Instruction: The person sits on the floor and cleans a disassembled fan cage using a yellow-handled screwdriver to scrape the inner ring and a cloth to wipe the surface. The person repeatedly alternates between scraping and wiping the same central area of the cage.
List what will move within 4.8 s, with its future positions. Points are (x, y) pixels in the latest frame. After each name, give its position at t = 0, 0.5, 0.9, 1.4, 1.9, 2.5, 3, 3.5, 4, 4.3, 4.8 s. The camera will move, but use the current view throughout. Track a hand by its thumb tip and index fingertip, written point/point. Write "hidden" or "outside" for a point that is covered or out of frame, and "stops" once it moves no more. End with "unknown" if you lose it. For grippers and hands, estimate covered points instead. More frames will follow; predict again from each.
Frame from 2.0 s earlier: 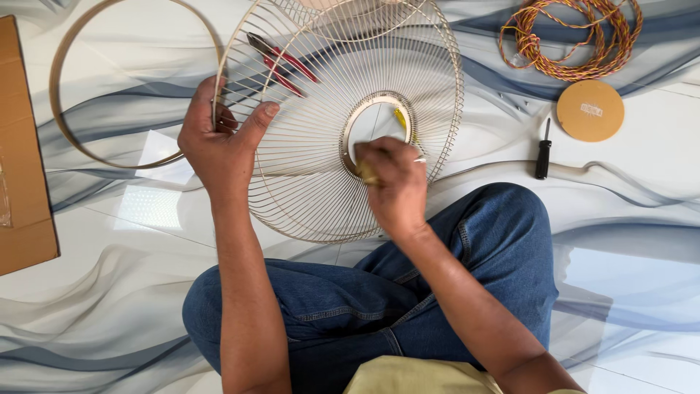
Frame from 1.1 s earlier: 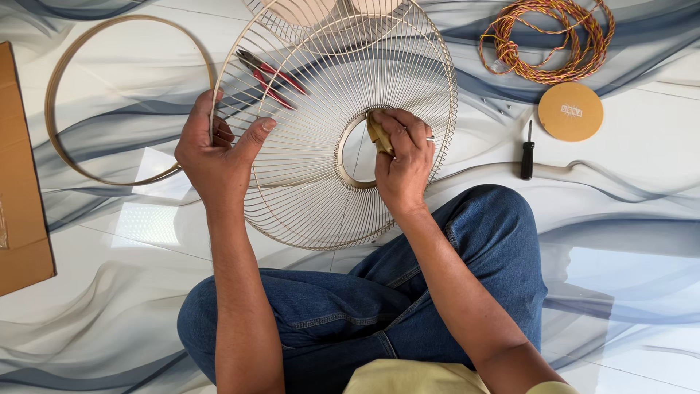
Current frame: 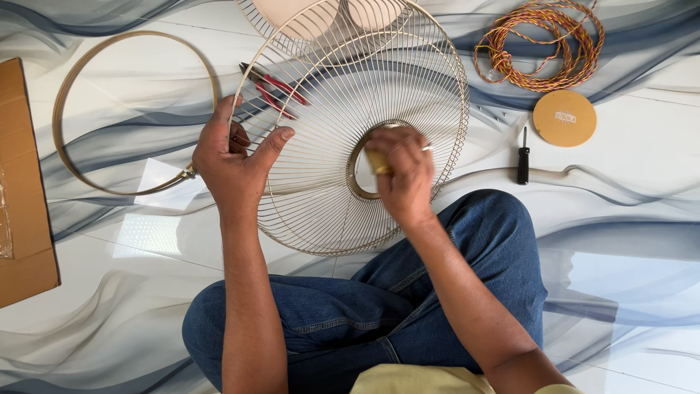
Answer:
round wire fan cage: (350, 127) (349, 126) (352, 129) (338, 133) (330, 127) (324, 139) (320, 140) (319, 141) (318, 139) (321, 127) (320, 123)
mustard-yellow cloth: (377, 160) (397, 136) (375, 151) (354, 185) (349, 151) (390, 131) (342, 179) (335, 180) (421, 168) (403, 184) (387, 177)
left hand: (294, 131)/(243, 96) (284, 128)/(241, 105) (287, 128)/(245, 107) (270, 127)/(230, 110) (274, 121)/(227, 106) (269, 123)/(225, 106) (264, 121)/(221, 110) (264, 123)/(219, 111) (261, 122)/(220, 114) (270, 119)/(221, 104) (274, 122)/(223, 101)
right hand: (386, 160)/(371, 147) (398, 140)/(400, 121) (389, 139)/(388, 133) (364, 179)/(348, 173) (361, 160)/(348, 123) (390, 136)/(380, 120) (355, 183)/(339, 172) (350, 180)/(325, 158) (427, 167)/(423, 154) (403, 193)/(398, 174) (399, 187)/(383, 175)

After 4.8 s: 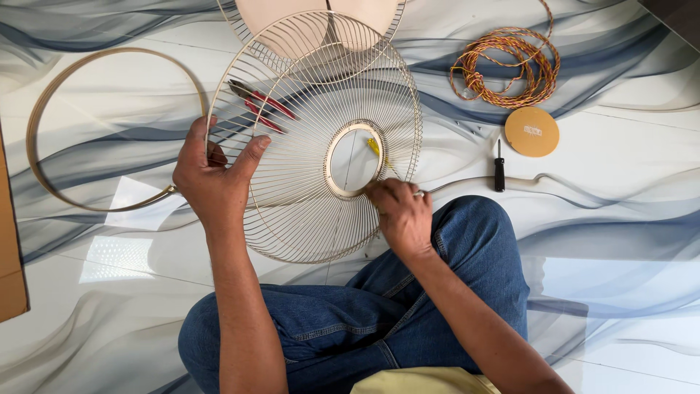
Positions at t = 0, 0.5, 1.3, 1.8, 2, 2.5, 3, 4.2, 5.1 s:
round wire fan cage: (314, 138) (314, 141) (318, 144) (333, 166) (338, 167) (345, 174) (342, 177) (307, 170) (300, 171)
mustard-yellow cloth: (372, 192) (367, 199) (385, 209) (378, 175) (376, 179) (381, 188) (382, 185) (379, 154) (340, 178)
left hand: (269, 138)/(218, 120) (267, 136)/(218, 120) (252, 139)/(222, 141) (259, 166)/(239, 181) (260, 176)/(247, 188) (250, 143)/(257, 162) (268, 124)/(254, 147) (250, 158)/(203, 124) (259, 157)/(204, 125)
right hand: (383, 200)/(368, 189) (369, 199)/(362, 189) (380, 195)/(388, 188) (368, 182)/(379, 169) (369, 184)/(377, 170) (375, 194)/(385, 179) (376, 196)/(386, 177) (373, 155)/(374, 138) (345, 177)/(328, 164)

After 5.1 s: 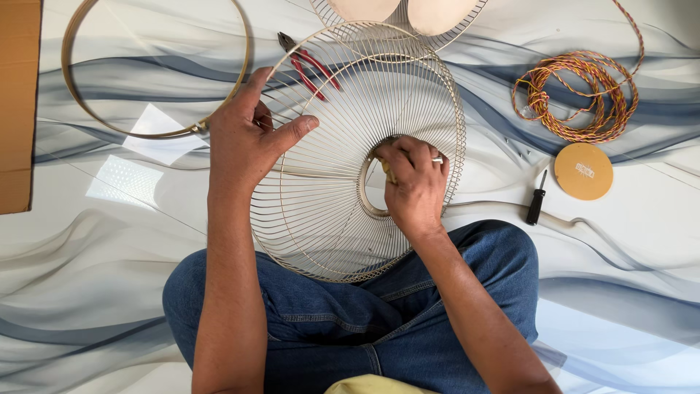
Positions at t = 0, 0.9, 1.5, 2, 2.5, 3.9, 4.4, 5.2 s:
round wire fan cage: (355, 153) (351, 152) (351, 148) (350, 152) (351, 153) (373, 181) (370, 180) (374, 176)
mustard-yellow cloth: (388, 170) (375, 174) (410, 168) (397, 161) (407, 160) (457, 191) (420, 193) (397, 228)
left hand: (319, 125)/(273, 72) (313, 122)/(266, 71) (312, 124)/(268, 69) (315, 126)/(267, 70) (314, 125)/(265, 72) (348, 160)/(304, 92) stops
right hand: (393, 170)/(382, 152) (374, 175)/(369, 153) (406, 166)/(399, 156) (398, 165)/(386, 149) (413, 167)/(401, 146) (461, 183)/(471, 169) (429, 201)/(414, 188) (400, 221)/(388, 210)

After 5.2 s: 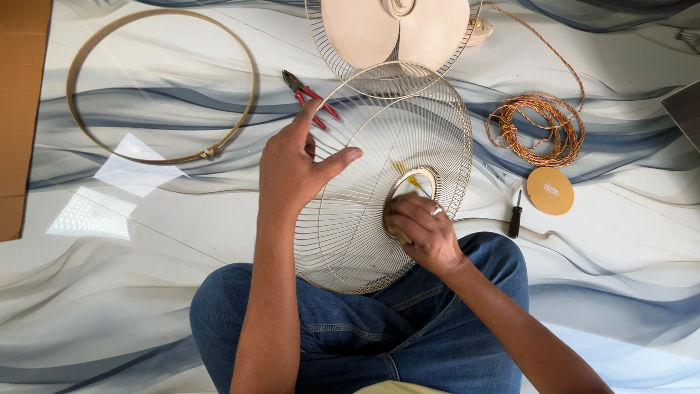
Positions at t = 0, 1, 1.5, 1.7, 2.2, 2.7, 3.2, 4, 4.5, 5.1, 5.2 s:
round wire fan cage: (382, 178) (374, 174) (376, 174) (376, 173) (379, 174) (382, 175) (369, 174) (332, 167) (338, 171) (345, 174) (350, 174)
mustard-yellow cloth: (398, 229) (425, 207) (397, 211) (393, 217) (402, 199) (417, 186) (443, 181) (455, 200) (457, 211) stops
yellow-handled screwdriver: (409, 177) (409, 177) (409, 177) (409, 177) (409, 177) (409, 177) (409, 177) (409, 177) (416, 177) (526, 148) (563, 145)
left hand: (362, 158)/(319, 105) (348, 152)/(308, 102) (346, 151)/(310, 102) (346, 153)/(310, 102) (347, 156)/(313, 102) (348, 158)/(316, 102) (328, 141)/(291, 115) (289, 137)/(253, 110) (290, 139)/(251, 105) (300, 147)/(270, 117) (303, 147)/(275, 117)
right hand: (399, 224)/(391, 212) (421, 211)/(420, 198) (391, 216)/(389, 201) (382, 214)/(379, 200) (393, 200)/(398, 188) (406, 190)/(411, 180) (433, 175)/(438, 166) (455, 197)/(463, 189) (418, 197)/(420, 175) (472, 166)/(476, 157) (498, 166)/(500, 152)

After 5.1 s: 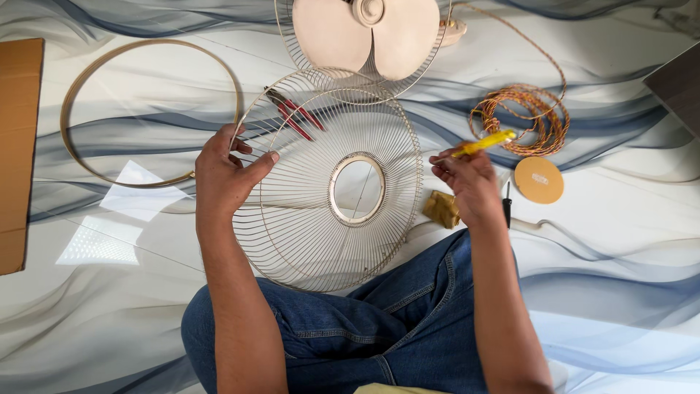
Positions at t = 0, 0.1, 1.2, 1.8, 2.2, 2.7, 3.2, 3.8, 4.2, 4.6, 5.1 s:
round wire fan cage: (325, 181) (330, 180) (336, 167) stops
yellow-handled screwdriver: (479, 144) (501, 136) (403, 79) (407, 96) (410, 98) (406, 106) (413, 95) (409, 101) (408, 97) (405, 113) (401, 114)
left hand: (276, 159)/(245, 133) (279, 159)/(250, 131) (286, 152)/(259, 113) stops
right hand: (454, 159)/(457, 149) (477, 157)/(477, 143) (398, 168)/(400, 163) (396, 179)/(399, 171) (394, 178)/(398, 170) (390, 180)/(392, 173) (402, 177)/(403, 171) (396, 179)/(398, 171) (399, 178)/(401, 172) (394, 188)/(393, 179) (396, 189)/(394, 180)

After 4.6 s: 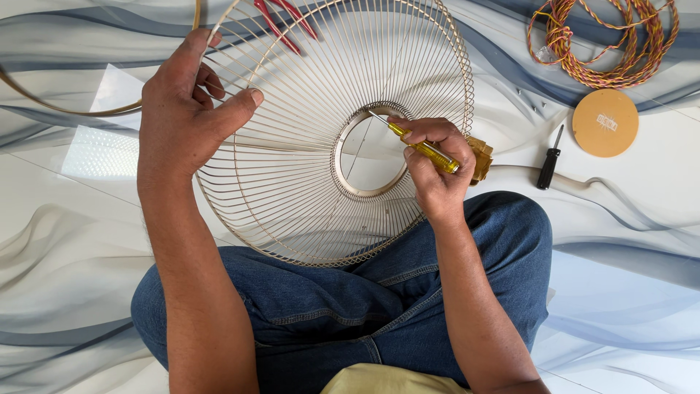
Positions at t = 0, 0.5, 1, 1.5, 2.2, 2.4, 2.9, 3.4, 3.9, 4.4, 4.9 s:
yellow-handled screwdriver: (419, 144) (421, 147) (417, 145) (412, 149) (384, 160) (397, 158) (410, 144) (390, 155) (436, 136) (407, 142) (398, 146)
right hand: (412, 152)/(412, 143) (414, 155)/(412, 145) (410, 146)/(414, 141) (402, 152)/(406, 141) (374, 155)/(374, 147) (388, 158)/(386, 152) (400, 146)/(400, 139) (381, 152)/(379, 142) (431, 133)/(438, 121) (408, 141)/(413, 134) (394, 152)/(400, 144)

